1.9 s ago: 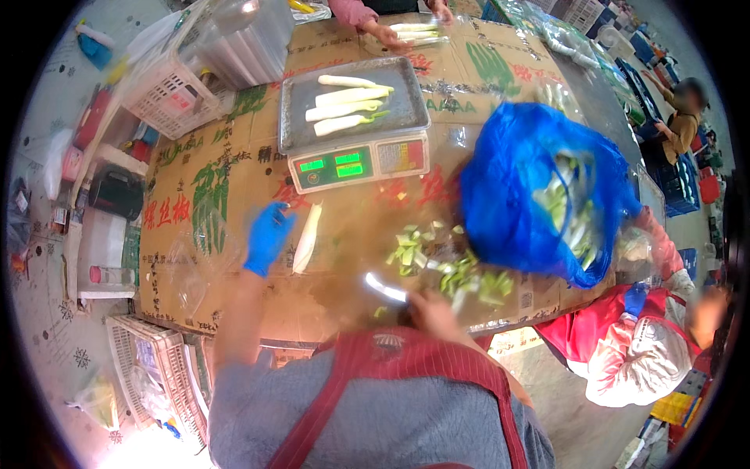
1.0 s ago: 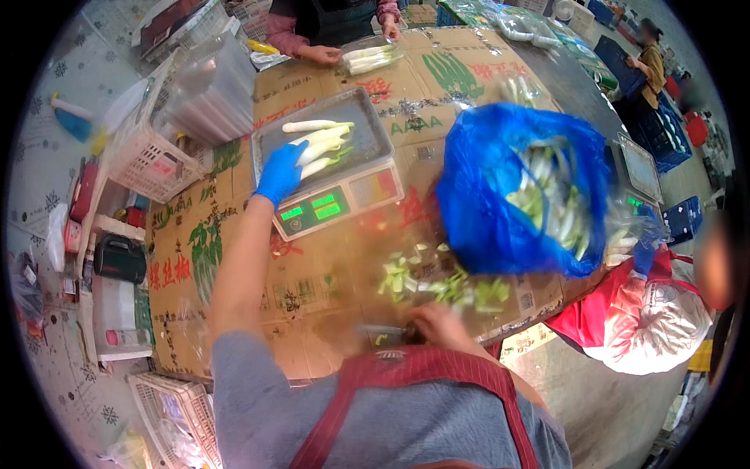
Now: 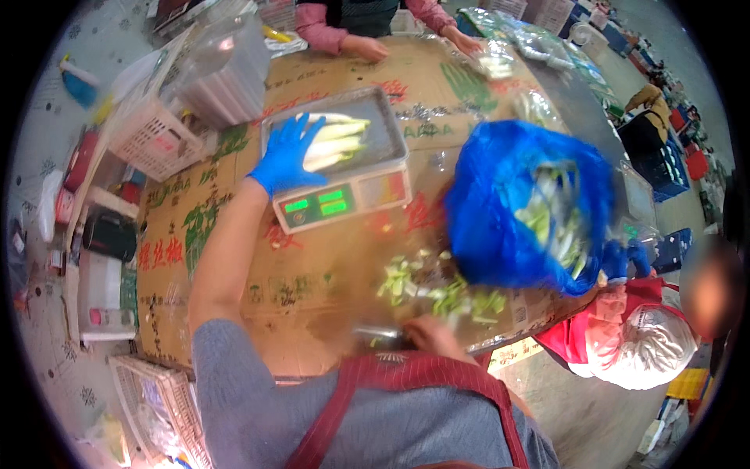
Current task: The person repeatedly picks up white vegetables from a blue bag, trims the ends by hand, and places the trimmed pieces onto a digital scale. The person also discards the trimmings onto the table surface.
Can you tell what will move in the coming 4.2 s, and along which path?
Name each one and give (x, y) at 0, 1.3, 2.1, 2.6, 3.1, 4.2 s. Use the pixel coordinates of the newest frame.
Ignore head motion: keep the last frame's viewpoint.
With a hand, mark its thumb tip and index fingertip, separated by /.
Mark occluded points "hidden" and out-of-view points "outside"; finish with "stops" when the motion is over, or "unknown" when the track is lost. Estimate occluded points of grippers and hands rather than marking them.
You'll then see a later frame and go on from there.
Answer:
bunch of trimmed white stalks: (329, 140) (318, 138) (305, 139) stops
bunch of white stalks with green tips: hidden hidden hidden (504, 236) (502, 220) (402, 250)
left hand: (320, 175)/(316, 118) (333, 157)/(329, 121) (452, 248)/(456, 242) (491, 247)/(501, 233) (518, 249)/(519, 223) (399, 233)/(404, 217)
right hand: (411, 333)/(408, 325) (542, 270)/(543, 258) (522, 239)/(522, 228) (517, 271)/(514, 256) (522, 289)/(528, 270) (512, 250)/(498, 236)

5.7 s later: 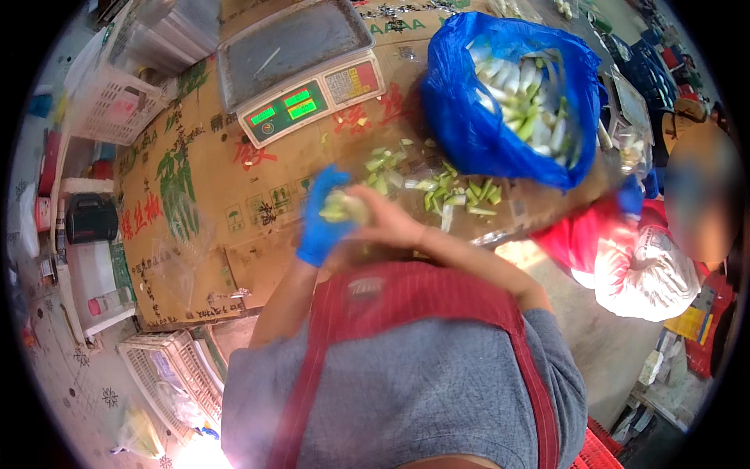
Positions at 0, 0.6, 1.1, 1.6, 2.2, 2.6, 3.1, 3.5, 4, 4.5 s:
small knife: hidden hidden hidden (429, 194) (416, 186) (417, 215) (376, 229) (379, 241) stops
bunch of white stalks with green tips: (343, 208) (338, 192) (336, 188) (301, 187) (363, 199) (288, 129) (285, 59) (289, 53) stops
left hand: (355, 216)/(335, 174) (356, 206)/(331, 173) (329, 173)/(322, 154) (314, 177)/(307, 159) (377, 207)/(371, 185) (310, 119)/(302, 95) (331, 57)/(314, 27) (262, 40)/(237, 23) (233, 139)/(231, 129) (270, 123)/(270, 113)
right hand: (354, 233)/(349, 190) (356, 216)/(351, 177) (381, 216)/(383, 184) (424, 218)/(425, 209) (428, 204)/(432, 196) (429, 226)/(428, 216) (397, 239)/(388, 225) (397, 236)/(391, 224) (419, 223)/(414, 217) (439, 207)/(433, 199)

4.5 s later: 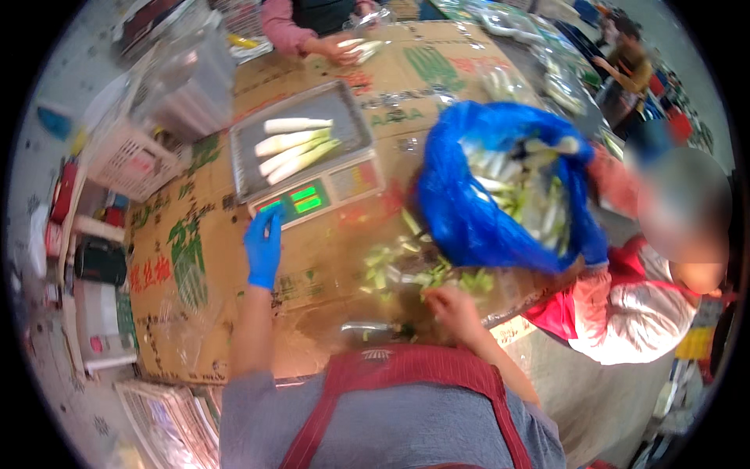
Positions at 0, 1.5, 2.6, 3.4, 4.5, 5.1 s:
slender white stalk with green tip: hidden hidden (394, 277) (330, 166) (328, 270) (335, 291)
left hand: (276, 218)/(276, 207) (271, 250)/(274, 241) (344, 248)/(343, 242) (268, 178)/(261, 166) (288, 292)/(291, 278) (302, 300)/(306, 290)
right hand: (431, 300)/(425, 293) (503, 162)/(506, 158) (410, 291)/(400, 276) (336, 157)/(335, 152) (372, 239)/(365, 244) (375, 276)/(372, 274)

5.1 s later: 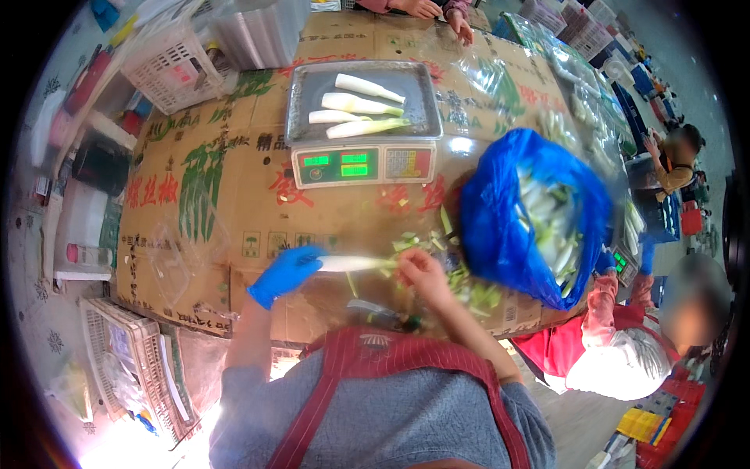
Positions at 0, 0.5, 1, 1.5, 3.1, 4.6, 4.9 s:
short thin white stalk: (336, 117) (333, 117) (354, 85) (337, 79) (337, 222) hidden hidden
slender white stalk with green tip: (352, 264) (348, 264) (344, 268) (341, 263) (364, 254) stops
tapered white vegetable stalk: hidden hidden hidden hidden (512, 189) (421, 240) (416, 235)
left hand: (320, 263)/(326, 254) (313, 122)/(314, 104) (335, 88)/(337, 76) (315, 82)/(318, 73) (321, 224)/(326, 215) (424, 245)/(429, 232) (414, 240)/(419, 232)
right hand: (401, 261)/(398, 259) (384, 274)/(383, 271) (382, 279)/(380, 274) (375, 273)/(372, 267) (546, 184)/(538, 184) (465, 249)/(458, 226) (451, 231)/(449, 222)

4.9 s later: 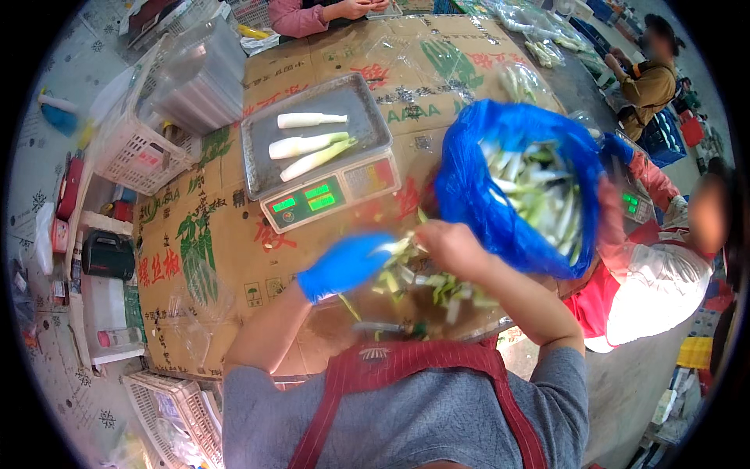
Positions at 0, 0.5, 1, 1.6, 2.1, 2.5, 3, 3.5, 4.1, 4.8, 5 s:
short thin white stalk: hidden (352, 257) (352, 257) (352, 257) (355, 256) (341, 264) (330, 245) (331, 251) (332, 257) stops
slender white stalk with green tip: (349, 280) (349, 280) (349, 280) (349, 280) (357, 277) (351, 278) (341, 245) (345, 261) stops
tapered white vegetable stalk: (393, 249) (310, 120) (313, 114) (313, 114) (313, 114) (313, 114) hidden hidden hidden hidden hidden
long white stalk with green tip: hidden hidden hidden hidden hidden hidden hidden (501, 204) (505, 205) (460, 244) (453, 254)
left hand: (387, 257)/(394, 246) (309, 130)/(313, 115) (285, 262)/(286, 253) (349, 275)/(347, 247) (342, 265)/(345, 246) (337, 278)/(337, 251) (335, 265)/(329, 237) (369, 246)/(367, 217) (462, 246)/(462, 243) (445, 257)/(458, 218) (431, 269)/(428, 253)
right hand: (425, 236)/(421, 228) (416, 257)/(415, 250) (428, 293)/(424, 283) (450, 290)/(452, 261) (406, 322)/(408, 318) (418, 324)/(415, 317) (500, 261)/(498, 252) (486, 250)/(480, 235) (511, 227)/(505, 215) (464, 257)/(459, 237) (485, 198)/(483, 187)

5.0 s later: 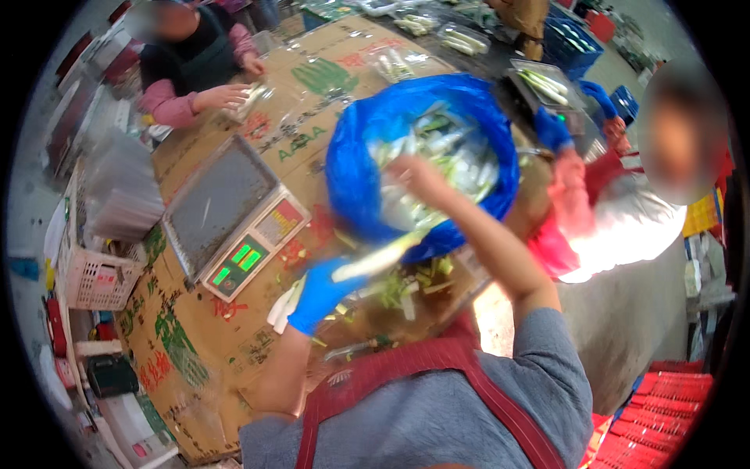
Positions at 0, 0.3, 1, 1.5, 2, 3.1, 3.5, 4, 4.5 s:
small knife: (356, 347) (356, 347) (356, 347) (356, 347) (356, 347) (377, 304) (343, 325) (339, 309) (345, 298)
long white stalk with green tip: (377, 259) (351, 245) (366, 293) (325, 298) (325, 284) (277, 331) (314, 316) (317, 320) (320, 332)
thick white stalk with green tip: hidden (413, 176) (385, 315) (344, 297) (341, 274) (289, 322) (327, 319) (329, 317) (330, 330)
plump white and green stalk: hidden hidden hidden (419, 186) (429, 188) (289, 311) (337, 320) (335, 313) (336, 326)
left hand: (362, 281)/(357, 266) (336, 276)/(350, 266) (365, 314)/(378, 295) (330, 318)/(346, 285) (317, 285)/(334, 264) (263, 319)/(273, 296) (329, 319)/(327, 297) (332, 319)/(331, 300) (342, 329)/(327, 298)
right hand: (391, 192)/(386, 183) (432, 181)/(428, 169) (394, 302)/(391, 294) (450, 188)/(438, 181) (430, 156)/(419, 152) (388, 318)/(383, 305) (343, 337)/(344, 317) (339, 328)/(338, 305) (367, 315)/(364, 302)

